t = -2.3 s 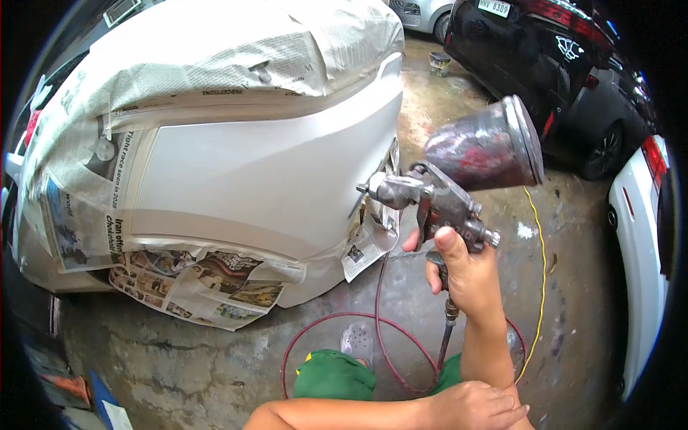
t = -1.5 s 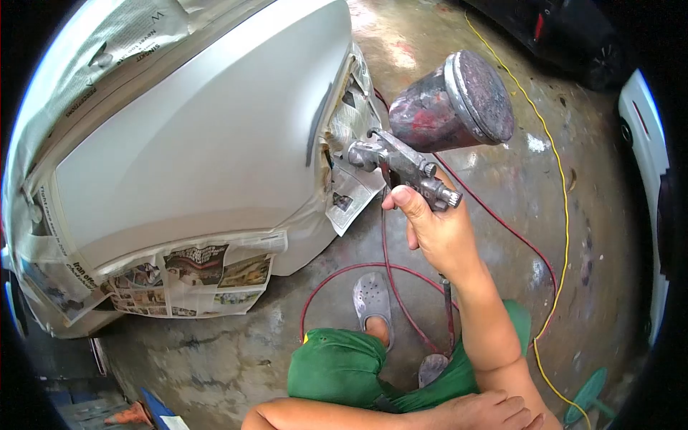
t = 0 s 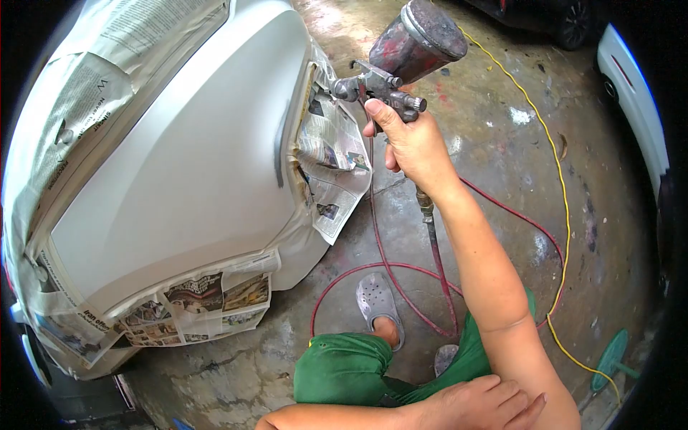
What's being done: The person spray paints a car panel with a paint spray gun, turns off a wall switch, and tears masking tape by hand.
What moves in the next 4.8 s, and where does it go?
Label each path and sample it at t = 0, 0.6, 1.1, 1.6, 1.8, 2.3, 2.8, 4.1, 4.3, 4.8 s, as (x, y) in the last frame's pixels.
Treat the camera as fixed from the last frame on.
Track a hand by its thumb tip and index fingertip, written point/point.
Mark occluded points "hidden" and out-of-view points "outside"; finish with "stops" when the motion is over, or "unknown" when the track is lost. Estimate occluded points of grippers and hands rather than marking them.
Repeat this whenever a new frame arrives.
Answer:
paint-stained metal spray gun: (396, 73) (399, 126) (393, 107) (388, 131) (389, 161) (383, 166) (374, 199) (374, 195) (364, 200) (355, 194)
red air hose: (409, 301) (414, 307) (412, 299) (409, 305) (406, 312) (392, 323) (387, 327) (376, 327) (377, 328) (372, 331)
left hand: (514, 417)/(537, 400) (522, 421)/(545, 404) (518, 420)/(543, 403) (522, 418)/(547, 402) (520, 417)/(549, 400) (527, 427)/(547, 410) (526, 429)/(544, 413) (526, 421)/(545, 404) (520, 411)/(555, 392) (529, 421)/(546, 406)
right hand: (368, 100)/(372, 114) (381, 164)/(377, 162) (377, 143)/(374, 146) (373, 173)/(373, 164) (377, 217)/(382, 200) (360, 221)/(374, 193) (354, 256)/(364, 222) (346, 255)/(356, 214) (341, 266)/(352, 234) (339, 263)/(353, 223)

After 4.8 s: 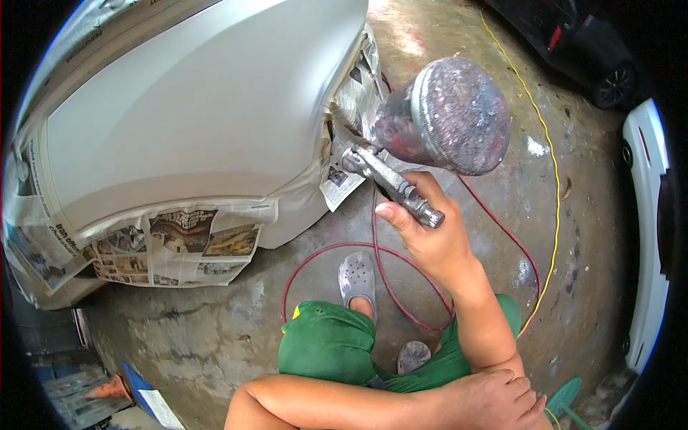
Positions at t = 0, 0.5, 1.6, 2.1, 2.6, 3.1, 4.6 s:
paint-stained metal spray gun: (411, 150) (442, 110) (459, 62) (445, 89) (438, 142) (411, 156) (433, 138)
red air hose: (393, 296) (399, 292) (423, 278) (432, 275) (433, 282) (421, 286) (419, 290)
right hand: (380, 214)/(397, 180) (405, 160)/(418, 146) (433, 85)/(430, 91) (420, 126)/(425, 121) (411, 195)/(418, 164) (387, 211)/(400, 182) (405, 184)/(416, 164)

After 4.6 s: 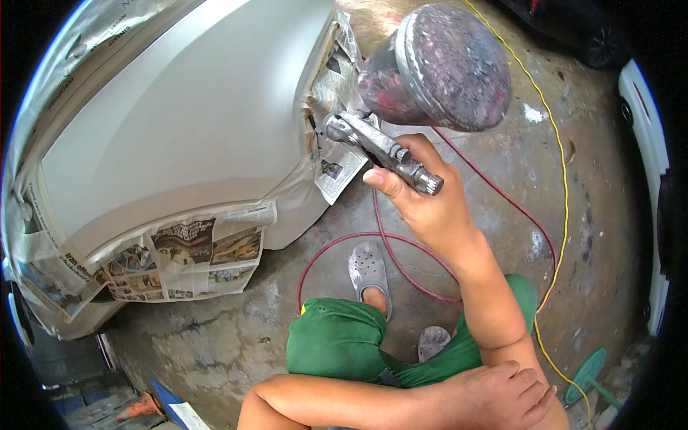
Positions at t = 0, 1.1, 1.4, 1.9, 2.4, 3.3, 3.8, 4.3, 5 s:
paint-stained metal spray gun: (398, 113) (417, 109) (419, 106) (400, 103) (415, 61) (412, 32) (434, 43) outside outside
red air hose: (405, 275) (435, 253) (440, 247) (436, 248) (428, 250) (419, 254) (432, 259) (426, 267) (417, 262)
left hand: (526, 409)/(549, 391) (518, 402)/(544, 382) (520, 393)/(545, 372) (521, 393)/(547, 372) (521, 393)/(546, 372) (526, 393)/(548, 377) (526, 409)/(558, 392) (541, 402)/(566, 373) (530, 396)/(567, 352)
right hand: (372, 166)/(388, 144) (400, 162)/(404, 146) (400, 152)/(402, 137) (386, 153)/(390, 134) (398, 82)/(398, 78) (391, 50)/(395, 61) (416, 74)/(407, 78) outside outside

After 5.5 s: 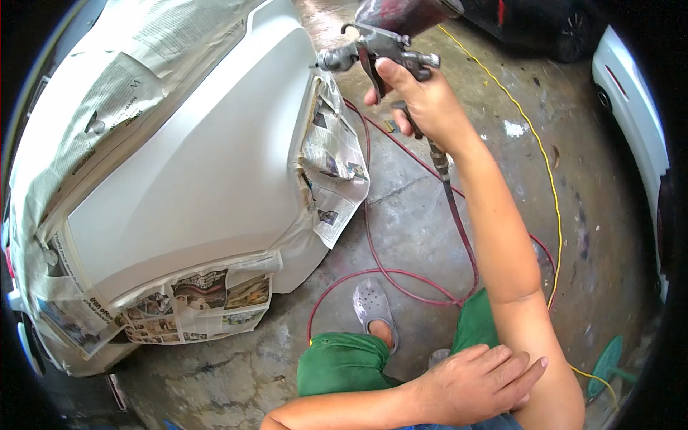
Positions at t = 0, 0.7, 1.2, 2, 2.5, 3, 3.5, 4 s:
paint-stained metal spray gun: (387, 43) (393, 146) (382, 150) (384, 152) (387, 133) (378, 178) (332, 261) (322, 264)
red air hose: (406, 292) (417, 237) (414, 222) (412, 214) (413, 222) (387, 263) (278, 320) (268, 315)
left hand: (522, 392)/(538, 362) (350, 375)/(333, 351) (338, 366)/(316, 342) (338, 359)/(317, 335) (339, 361)/(318, 336) (366, 378)/(348, 354) (514, 403)/(520, 378) (495, 406)/(501, 375)
right hand: (376, 63)/(370, 81) (378, 180)/(379, 169) (369, 182)/(370, 168) (375, 179)/(372, 167) (379, 153)/(377, 153) (367, 222)/(370, 201) (308, 311)/(317, 286) (296, 319)/(304, 288)

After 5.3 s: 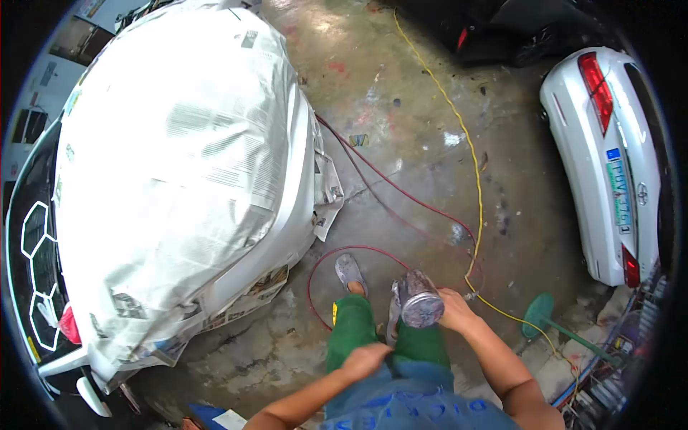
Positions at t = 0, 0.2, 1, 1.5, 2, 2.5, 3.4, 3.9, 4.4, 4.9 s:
paint-stained metal spray gun: (416, 301) (437, 304) (535, 138) (512, 91) (444, 7) outside outside outside outside outside
red air hose: (392, 215) (438, 200) (438, 101) (352, 61) outside outside outside outside outside (177, 88)
left hand: (383, 357)/(389, 350) (331, 347)/(332, 339) (401, 213)/(398, 219) (374, 83)/(367, 90) (335, 24)/(334, 32) (306, 11)/(306, 16) outside outside outside outside
right hand: (429, 312)/(424, 294) (457, 319)/(452, 298) (537, 152)/(536, 146) (507, 102)/(508, 104) (437, 11)/(439, 16) outside outside outside outside outside

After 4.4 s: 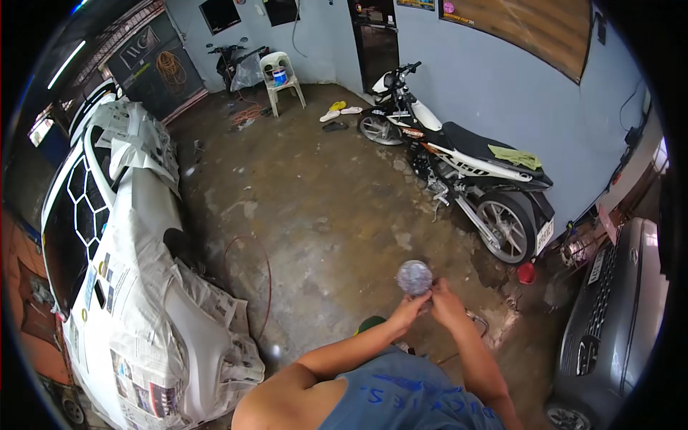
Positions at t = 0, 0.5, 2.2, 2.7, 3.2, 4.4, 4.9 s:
paint-stained metal spray gun: (416, 284) (375, 196) hidden hidden hidden (331, 120) (302, 118)
left hand: (427, 293)/(428, 291) (381, 201)/(384, 203) unknown
right hand: (431, 304)/(428, 294) (501, 180)/(504, 162) unknown

